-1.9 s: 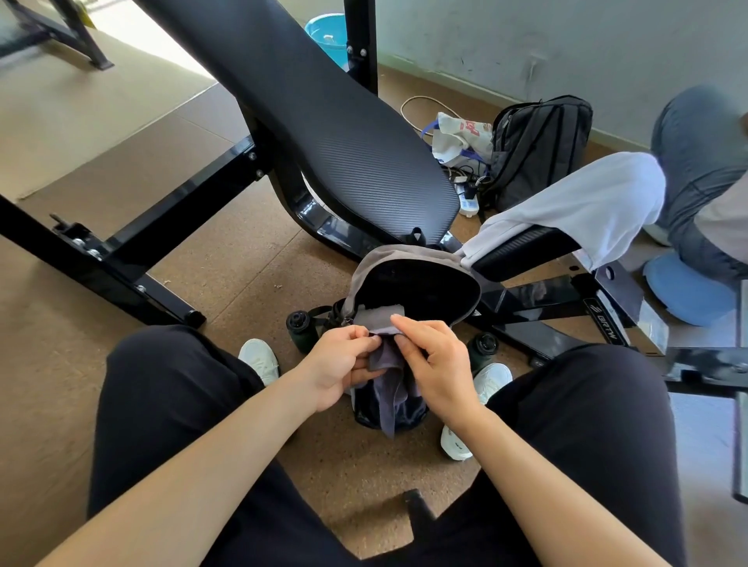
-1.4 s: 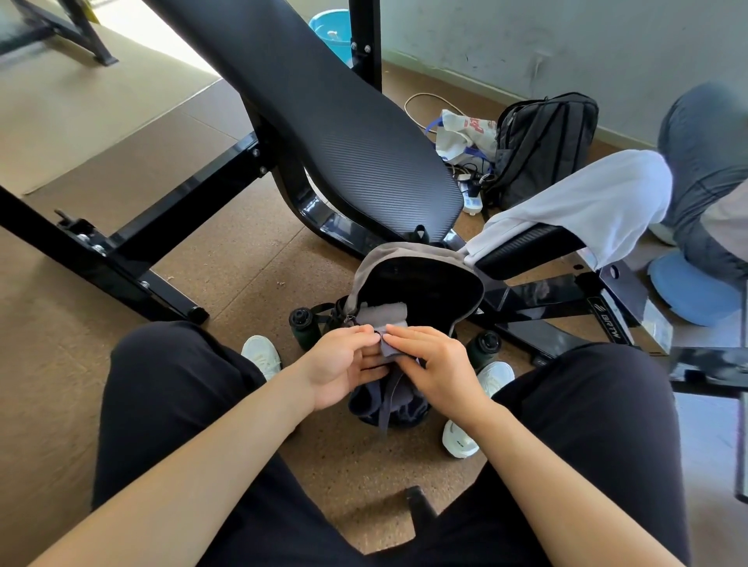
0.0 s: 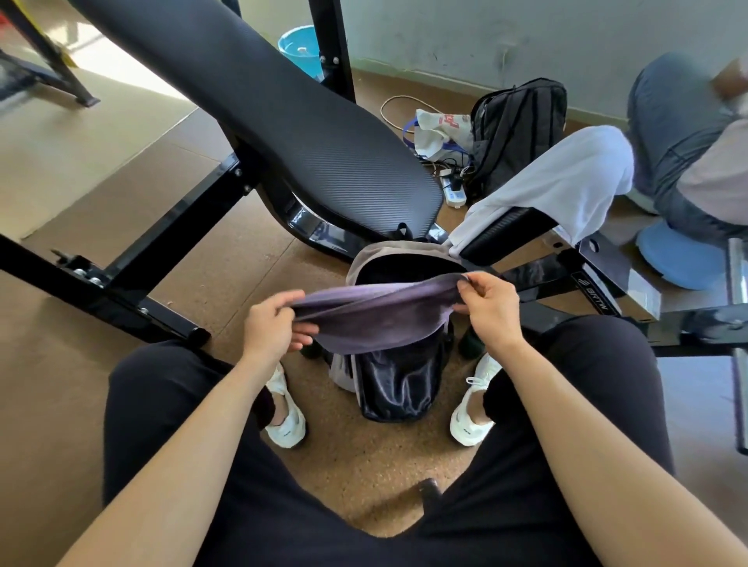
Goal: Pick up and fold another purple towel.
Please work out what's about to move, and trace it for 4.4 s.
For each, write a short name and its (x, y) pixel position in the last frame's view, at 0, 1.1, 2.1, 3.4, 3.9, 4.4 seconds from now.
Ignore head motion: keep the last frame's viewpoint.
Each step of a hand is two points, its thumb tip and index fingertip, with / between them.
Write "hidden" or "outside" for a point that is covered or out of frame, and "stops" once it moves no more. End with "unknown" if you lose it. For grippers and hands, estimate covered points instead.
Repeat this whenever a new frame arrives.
purple towel: (378, 316) (387, 313) (384, 362) (380, 333) (361, 377) (412, 297)
left hand: (280, 313)/(297, 291) (296, 288)/(309, 294) (373, 330)/(371, 332) (363, 320)/(359, 312) (389, 338)/(367, 332) (364, 368)/(374, 362)
right hand: (460, 284)/(452, 288) (475, 271)/(471, 282) (385, 329)/(381, 324) (418, 299)/(415, 301) (378, 340)/(367, 316) (433, 247)/(430, 244)

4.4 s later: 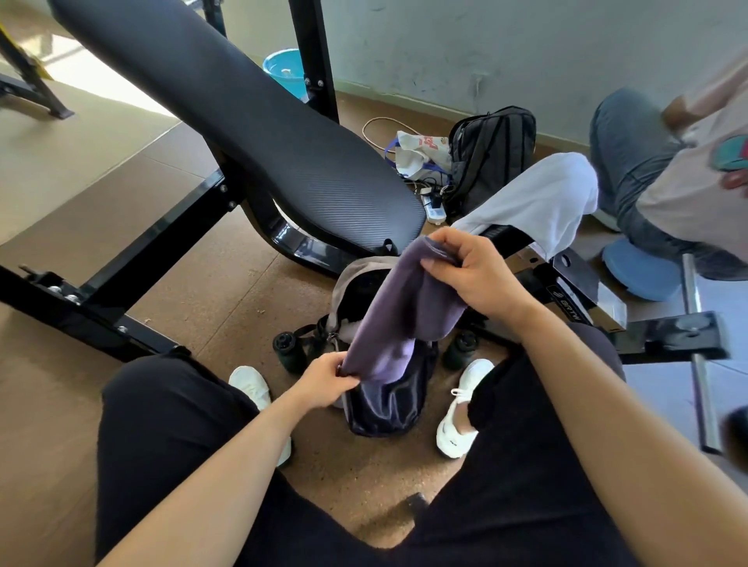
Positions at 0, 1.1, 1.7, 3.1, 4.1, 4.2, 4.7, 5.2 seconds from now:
purple towel: (403, 310) (422, 294) (414, 308) (389, 345) (382, 341) (379, 347) (374, 355) (382, 334)
left hand: (356, 381)/(365, 374) (350, 347)/(355, 340) (382, 360)/(371, 312) (370, 329)/(363, 333) (348, 313)/(370, 324) (376, 338)/(371, 331) (376, 368)/(349, 331) (383, 372)/(374, 317)
right hand: (424, 262)/(421, 259) (457, 238)/(451, 233) (422, 264)/(419, 259) (407, 317)/(405, 323) (405, 324)/(404, 311) (402, 330)/(418, 294) (381, 370)/(385, 316) (369, 335)/(362, 331)

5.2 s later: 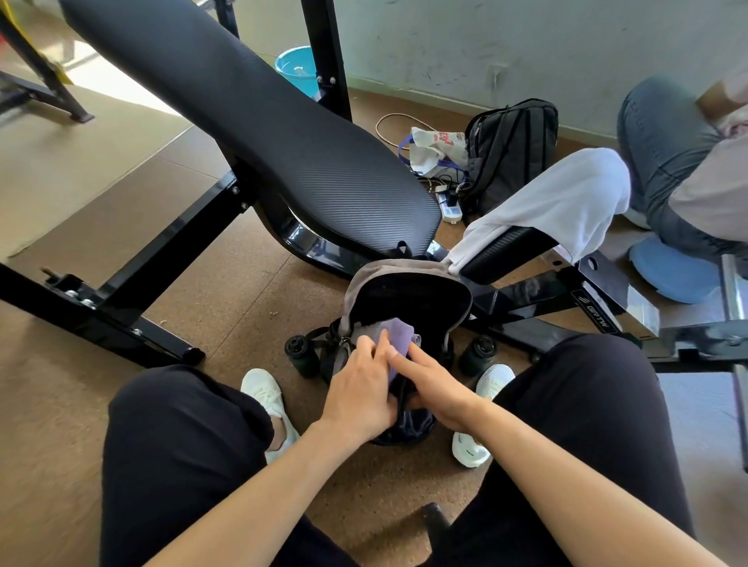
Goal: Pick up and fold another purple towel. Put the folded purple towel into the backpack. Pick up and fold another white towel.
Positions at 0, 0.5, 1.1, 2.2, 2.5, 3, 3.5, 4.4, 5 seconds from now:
purple towel: (395, 345) (392, 354) (381, 342) (390, 315) (379, 315) stops
white towel: (559, 202) (559, 202) (559, 202) (559, 202) (559, 202) (559, 202) (582, 193) (426, 305) (398, 389)
left hand: (397, 385)/(387, 326) (403, 364)/(395, 327) (378, 366)/(389, 338) (389, 351)/(391, 333) (395, 346)/(397, 337) (459, 276)/(466, 265) (544, 225)/(545, 208) (433, 261)/(427, 286) (380, 354)/(361, 381)
right hand: (381, 347)/(374, 342) (401, 338)/(389, 330) (426, 295)/(433, 280) (415, 265)/(415, 249) (421, 273)/(423, 259) (558, 220)/(582, 217) (557, 212)/(562, 218) (464, 269)/(459, 274) (433, 335)/(424, 344)

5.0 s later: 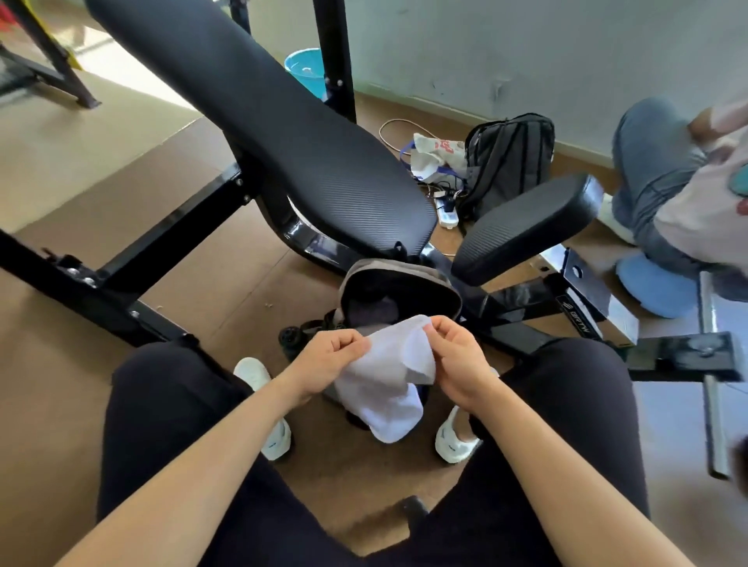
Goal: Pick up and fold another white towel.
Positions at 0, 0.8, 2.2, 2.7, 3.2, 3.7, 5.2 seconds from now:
white towel: (386, 374) (386, 386) (393, 343) (370, 365) (378, 369) (378, 375) (395, 382)
left hand: (371, 340)/(352, 365) (368, 366)/(353, 373) (338, 343)/(318, 346) (353, 322)/(344, 334) (371, 338)/(377, 339) (360, 334)/(365, 329) (393, 339)/(401, 331)
right hand: (422, 325)/(412, 332) (428, 332)/(412, 334) (434, 314)/(434, 318) (421, 337)/(409, 319) (405, 355)/(386, 332) (387, 361)/(399, 366) (404, 344)/(413, 343)

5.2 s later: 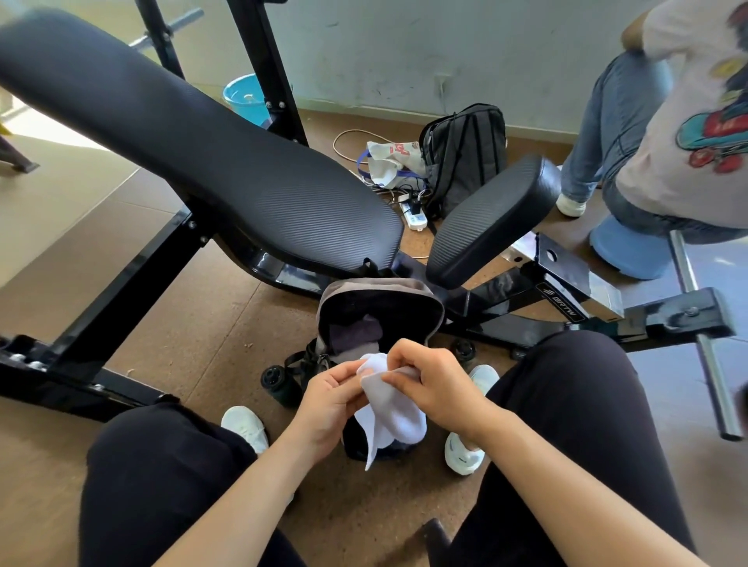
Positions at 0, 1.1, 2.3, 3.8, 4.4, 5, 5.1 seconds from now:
white towel: (389, 407) (402, 413) (394, 345) (419, 373) (402, 408) (391, 396) (387, 403)
left hand: (372, 371)/(381, 360) (382, 381)/(379, 374) (312, 306)/(317, 306) (378, 328)/(372, 347) (389, 355)/(391, 353) (385, 360)/(390, 351) (383, 362)/(377, 355)
right hand: (384, 377)/(393, 374) (402, 362)/(400, 358) (489, 306)/(483, 317) (465, 318)/(475, 340) (399, 359)/(404, 364) (397, 366)/(387, 343) (397, 363)/(395, 355)

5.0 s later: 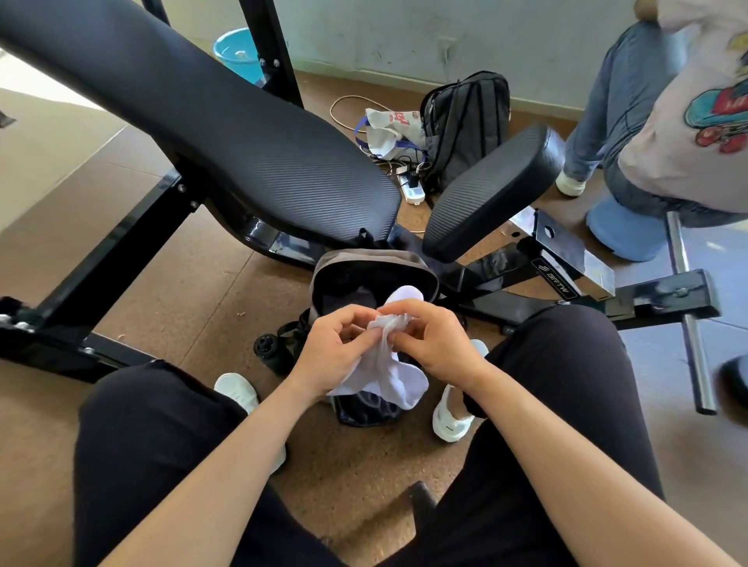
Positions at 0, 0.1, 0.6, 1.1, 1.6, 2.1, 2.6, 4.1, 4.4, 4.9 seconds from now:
white towel: (383, 362) (380, 369) (396, 354) (395, 344) (404, 337) (416, 332) (429, 343) (407, 318) (389, 352) (384, 345)
left hand: (379, 328)/(384, 319) (377, 330)/(371, 323) (384, 347)/(382, 331) (358, 371)/(361, 366) (376, 373)/(352, 347) (383, 369)/(359, 322) (395, 379)/(378, 311) (335, 347)/(311, 346) (312, 354)/(294, 355) (304, 324)/(318, 334)
right hand: (391, 334)/(381, 311) (391, 331)/(389, 323) (395, 325)/(406, 322) (415, 313)/(419, 306) (443, 307)/(442, 296) (455, 302)/(454, 292) (467, 324)/(458, 307) (490, 266)/(491, 270) (471, 271)/(472, 277) (458, 278)/(460, 287)

